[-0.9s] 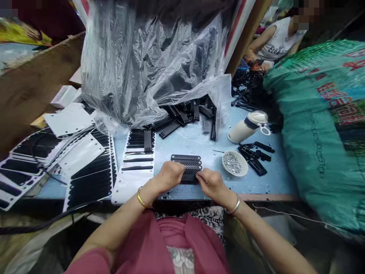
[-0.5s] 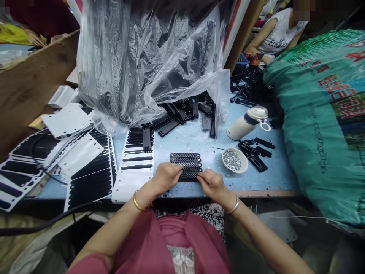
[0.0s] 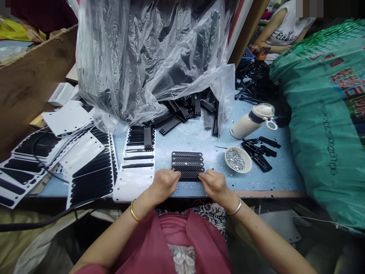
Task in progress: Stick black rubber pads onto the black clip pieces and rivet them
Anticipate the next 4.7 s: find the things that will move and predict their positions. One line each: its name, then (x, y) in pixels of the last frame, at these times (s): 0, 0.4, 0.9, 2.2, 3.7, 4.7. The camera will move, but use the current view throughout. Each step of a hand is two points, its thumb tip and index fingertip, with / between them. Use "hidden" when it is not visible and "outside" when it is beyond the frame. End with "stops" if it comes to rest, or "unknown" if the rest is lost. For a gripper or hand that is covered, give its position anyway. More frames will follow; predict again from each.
left hand: (178, 175)/(179, 179) (176, 179)/(181, 175) stops
right hand: (202, 176)/(198, 177) (209, 184)/(198, 176) (213, 183)/(201, 176) (209, 181)/(200, 175) (206, 177)/(201, 178) (204, 174)/(205, 176)

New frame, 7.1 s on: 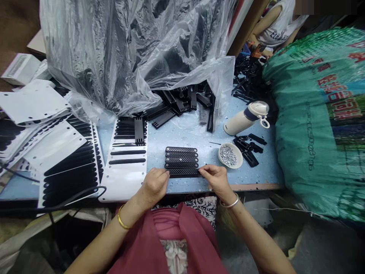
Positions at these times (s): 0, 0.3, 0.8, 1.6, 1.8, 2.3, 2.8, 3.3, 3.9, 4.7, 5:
white backing sheet of black pads: (126, 159) (126, 159) (126, 159) (126, 159) (126, 160) (124, 180) (126, 187) (135, 177) (140, 187) (139, 183) (138, 188)
black notched plastic piece: (139, 130) (139, 130) (139, 130) (139, 130) (139, 130) (139, 130) (141, 137) (193, 117) hidden hidden hidden
black rubber pad strip: (127, 161) (127, 161) (127, 161) (127, 161) (127, 161) (127, 161) (127, 161) (127, 161) (127, 161) (136, 199) (132, 196)
left hand: (168, 176)/(172, 178) (168, 175)/(171, 179) (167, 174)/(170, 180) (152, 173)/(154, 169) (131, 176)/(130, 170) (130, 219)/(139, 199) (136, 230)/(133, 214) (117, 204)/(121, 206) (128, 222)/(131, 210) (130, 210)/(134, 203) (130, 211)/(134, 205)
right hand: (200, 170)/(200, 172) (198, 171)/(199, 172) (196, 170)/(198, 174) (202, 153)/(199, 155) (241, 156)/(236, 155) (147, 207)/(134, 210) (137, 151)/(135, 146) (193, 123)/(192, 121) (135, 210)/(132, 201) (134, 207)/(130, 201) (130, 203)/(128, 207)

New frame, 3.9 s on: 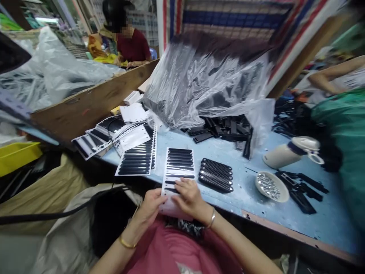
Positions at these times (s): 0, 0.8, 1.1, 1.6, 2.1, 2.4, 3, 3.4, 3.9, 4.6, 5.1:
white backing sheet of black pads: (179, 181) (178, 178) (178, 181) (175, 177) (175, 172) stops
black rubber pad strip: (173, 190) (173, 190) (171, 185) (219, 173) (209, 192) (215, 190) (218, 182) (212, 184) stops
left hand: (170, 200)/(171, 195) (171, 195)/(173, 191) (171, 194)/(173, 193) (163, 189)/(161, 188) (208, 186)/(204, 193) (210, 185)/(205, 192) (200, 180)/(203, 178) (198, 183)/(201, 179) (197, 181)/(203, 172) (194, 192)/(203, 180) (196, 184)/(200, 174)
right hand: (172, 197)/(171, 189) (173, 193)/(171, 188) (172, 188)/(169, 191) (217, 176)/(218, 172) (211, 196)/(209, 192) (226, 198)/(221, 191) (233, 189)/(230, 186) (225, 189)/(220, 185) (219, 186)/(216, 183) stops

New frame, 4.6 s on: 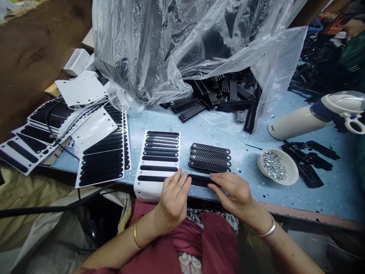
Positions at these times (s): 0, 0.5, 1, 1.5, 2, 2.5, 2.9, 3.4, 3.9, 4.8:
white backing sheet of black pads: (159, 166) (159, 166) (159, 166) (159, 166) (159, 166) (159, 166) (159, 166) (157, 173) (159, 183) (152, 171)
black patterned clip piece: (202, 183) (201, 182) (203, 183) (204, 182) (211, 184) (207, 183) (205, 185) stops
black rubber pad strip: (202, 180) (202, 180) (204, 180) (205, 180) (212, 181) (208, 180) (206, 182) stops
black rubber pad strip: (152, 179) (152, 179) (152, 179) (152, 179) (152, 179) (152, 179) (152, 179) (147, 184) (149, 189) (220, 170)
left hand: (182, 192)/(193, 179) (184, 183)/(187, 171) (190, 182)/(195, 177) (190, 182)/(198, 178) (192, 181)/(198, 178) (190, 181)/(199, 178) (189, 181)/(199, 178) (129, 190)/(127, 196) (138, 201)/(142, 191) (131, 187)/(125, 181)
right hand: (212, 184)/(208, 181) (212, 183)/(207, 180) (213, 182)/(209, 179) (215, 184)/(209, 178) (235, 195)/(237, 185) (216, 182)/(216, 180) (219, 176)/(217, 185) (159, 193)/(150, 186) (152, 193)/(150, 192) (221, 175)/(219, 171)

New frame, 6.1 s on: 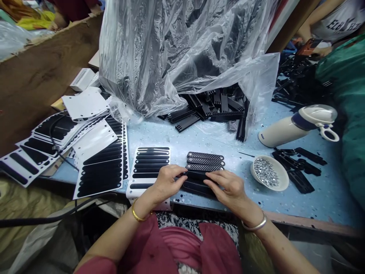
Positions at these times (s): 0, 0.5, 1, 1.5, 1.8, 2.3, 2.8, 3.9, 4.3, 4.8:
white backing sheet of black pads: (149, 178) (149, 178) (149, 178) (149, 178) (149, 178) (149, 178) (149, 178) (149, 178) (149, 178) (148, 195)
black patterned clip piece: (198, 178) (197, 178) (198, 177) (198, 177) (198, 177) (197, 177) (199, 176) (207, 178) (203, 183) (203, 183)
black rubber pad strip: (197, 176) (196, 175) (196, 174) (198, 174) (197, 174) (197, 174) (199, 174) (207, 177) (203, 181) (203, 181)
black rubber pad strip: (143, 186) (143, 186) (143, 186) (143, 186) (143, 186) (143, 186) (143, 186) (143, 186) (140, 196) (136, 208)
left hand: (186, 176)/(191, 172) (187, 176)/(190, 172) (187, 176)/(191, 172) (187, 176)/(190, 172) (187, 175)/(189, 173) (187, 175)/(189, 173) (188, 175)/(192, 176) (189, 175)/(192, 176) (168, 178)/(173, 176) (132, 212)/(135, 209)
right hand: (207, 180)/(203, 175) (205, 179)/(201, 176) (204, 179)/(201, 176) (208, 179)/(204, 175) (206, 179)/(203, 176) (205, 179)/(202, 176) (205, 179)/(203, 174) (228, 179)/(224, 175) (195, 205)/(183, 200) (151, 209)/(146, 204)

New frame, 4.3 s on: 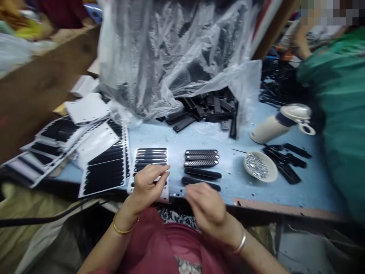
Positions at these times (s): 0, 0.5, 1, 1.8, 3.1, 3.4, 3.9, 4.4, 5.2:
white backing sheet of black pads: (149, 175) (148, 192) (152, 195) (151, 194) (147, 173) stops
black patterned clip piece: (201, 163) (201, 163) (201, 163) (201, 163) (198, 164) (199, 165) (196, 166) (194, 168) (197, 162)
black rubber pad strip: (144, 189) (143, 200) (144, 194) (149, 179) (219, 162) (219, 165) (195, 162) (192, 163) (199, 157)
left hand: (167, 172)/(172, 170) (134, 206)/(137, 204) (138, 202)/(142, 197) (133, 198)/(137, 192) (185, 164)/(187, 160) (185, 164)/(189, 160) (185, 164)/(189, 162) (185, 164)/(189, 163) (185, 163)/(189, 160)
right hand: (192, 195)/(182, 190) (153, 203)/(147, 198) (148, 190)/(148, 197) (144, 180)/(143, 183) (221, 163)/(216, 159) (220, 167)/(215, 165) (200, 165)/(196, 164) (198, 166)/(196, 166) (204, 159)/(200, 158)

